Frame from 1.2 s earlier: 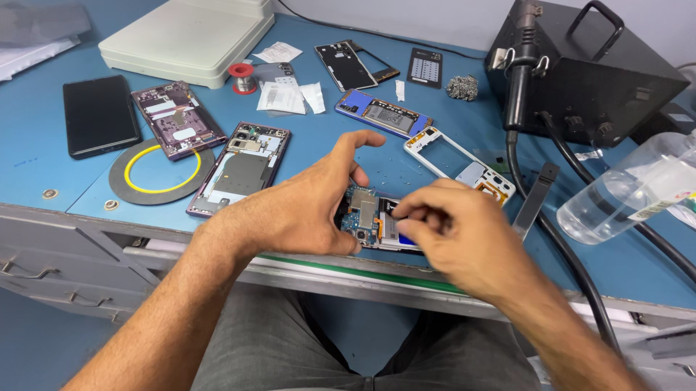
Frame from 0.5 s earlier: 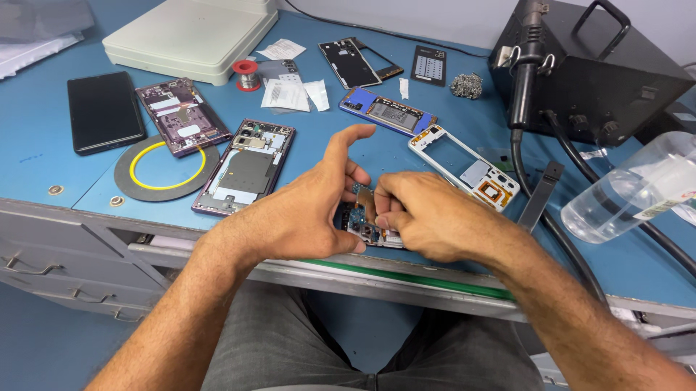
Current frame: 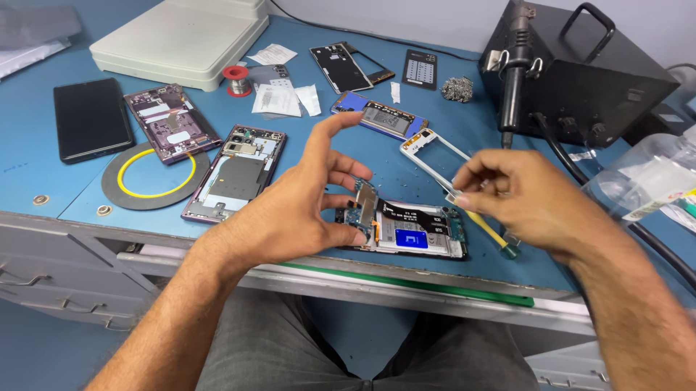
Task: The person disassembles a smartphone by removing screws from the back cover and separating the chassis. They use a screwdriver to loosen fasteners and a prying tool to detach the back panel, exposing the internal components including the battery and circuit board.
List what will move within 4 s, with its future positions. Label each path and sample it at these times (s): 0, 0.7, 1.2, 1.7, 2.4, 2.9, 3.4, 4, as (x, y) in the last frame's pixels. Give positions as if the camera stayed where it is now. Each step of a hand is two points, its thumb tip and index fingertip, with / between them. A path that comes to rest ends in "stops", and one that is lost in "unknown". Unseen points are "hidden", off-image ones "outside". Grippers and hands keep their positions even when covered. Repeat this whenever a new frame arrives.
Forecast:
small green charging circuit board: (456, 225) (456, 225) (456, 225) (456, 225) (446, 210) (449, 206) (450, 207) (449, 199)
left hand: (367, 248)/(357, 118) (375, 260)/(369, 150) (369, 259)/(361, 148) (367, 255)/(349, 141) (367, 255)/(361, 150) (369, 257)/(378, 170) (369, 256)/(373, 173) (365, 249)/(381, 173)
right hand: (455, 201)/(461, 199) (444, 226)/(451, 223) (444, 214)/(454, 218) (454, 219)/(462, 221) (444, 214)/(448, 212) (452, 218)/(458, 210) (443, 217)/(457, 204) (451, 205)/(450, 196)

